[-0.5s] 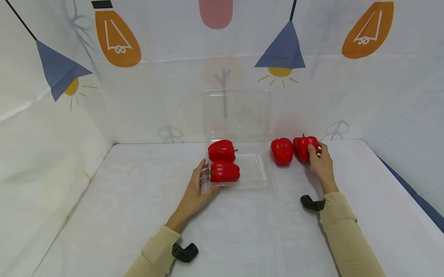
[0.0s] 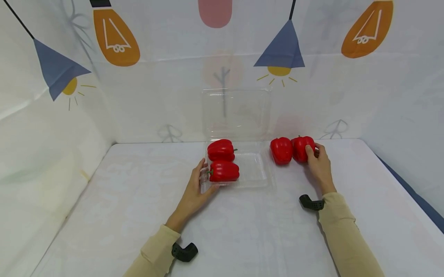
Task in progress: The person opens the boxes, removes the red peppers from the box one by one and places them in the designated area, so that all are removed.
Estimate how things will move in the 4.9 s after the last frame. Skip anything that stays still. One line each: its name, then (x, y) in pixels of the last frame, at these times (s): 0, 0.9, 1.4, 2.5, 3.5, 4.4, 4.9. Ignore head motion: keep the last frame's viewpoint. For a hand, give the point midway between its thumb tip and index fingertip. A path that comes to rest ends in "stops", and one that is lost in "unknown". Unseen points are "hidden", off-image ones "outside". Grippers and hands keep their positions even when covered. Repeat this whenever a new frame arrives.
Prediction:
right hand: (316, 144) (317, 143) (319, 140) (300, 135) (269, 150) (247, 165) (235, 168)

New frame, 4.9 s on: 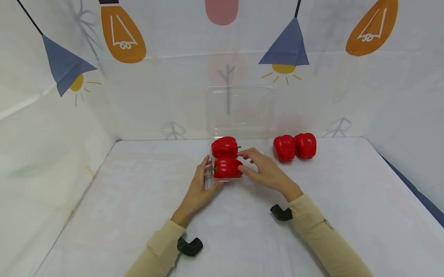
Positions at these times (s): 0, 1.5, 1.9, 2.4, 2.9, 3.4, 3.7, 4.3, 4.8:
red bell pepper: (228, 168) (228, 168) (228, 167) (229, 167) (228, 165) (229, 164) (229, 163) (230, 161) (237, 157)
right hand: (240, 164) (225, 167) (226, 165) (226, 167) (227, 164) (229, 161) (231, 160) (233, 158) (241, 156)

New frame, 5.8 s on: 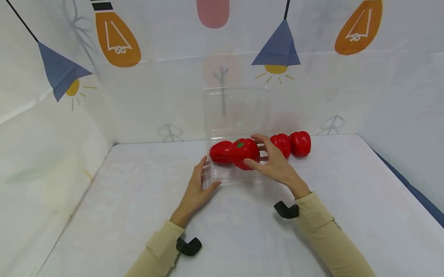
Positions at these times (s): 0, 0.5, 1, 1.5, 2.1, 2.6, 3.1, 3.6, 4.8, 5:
red bell pepper: (244, 154) (253, 151) (259, 150) (263, 150) (275, 150) (282, 150) (285, 155) (287, 158) (290, 168) (289, 168)
right hand: (249, 151) (258, 147) (267, 144) (270, 144) (283, 141) (290, 140) (293, 147) (295, 152) (297, 161) (297, 161)

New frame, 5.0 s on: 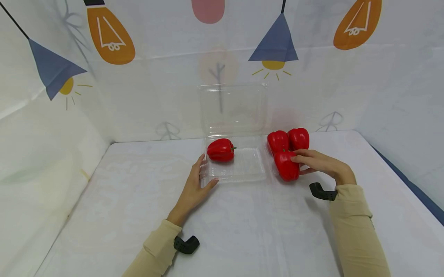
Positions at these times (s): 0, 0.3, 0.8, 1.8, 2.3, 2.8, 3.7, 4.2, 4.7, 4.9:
right hand: (295, 158) (295, 158) (295, 158) (296, 156) (296, 156) (296, 156) (303, 145) (301, 137) (290, 137) (283, 140)

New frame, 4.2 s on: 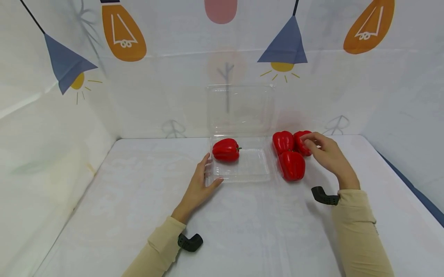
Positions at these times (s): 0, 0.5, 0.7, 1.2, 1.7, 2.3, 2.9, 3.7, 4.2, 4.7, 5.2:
right hand: (307, 140) (296, 139) (290, 142) (273, 147) (258, 153) (240, 154) (224, 148) (225, 149) (225, 151) (228, 152) (233, 154)

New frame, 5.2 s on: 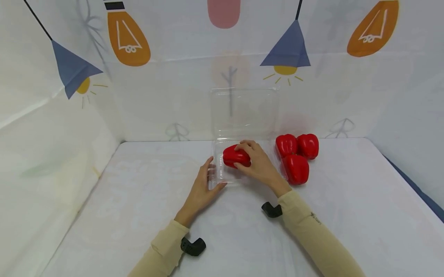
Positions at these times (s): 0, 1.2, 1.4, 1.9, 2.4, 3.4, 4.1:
red bell pepper: (237, 156) (247, 154) (250, 153) (259, 152) (265, 150) (288, 142) (303, 141)
right hand: (236, 158) (250, 155) (253, 152) (262, 149) (269, 147) (294, 137) (311, 135)

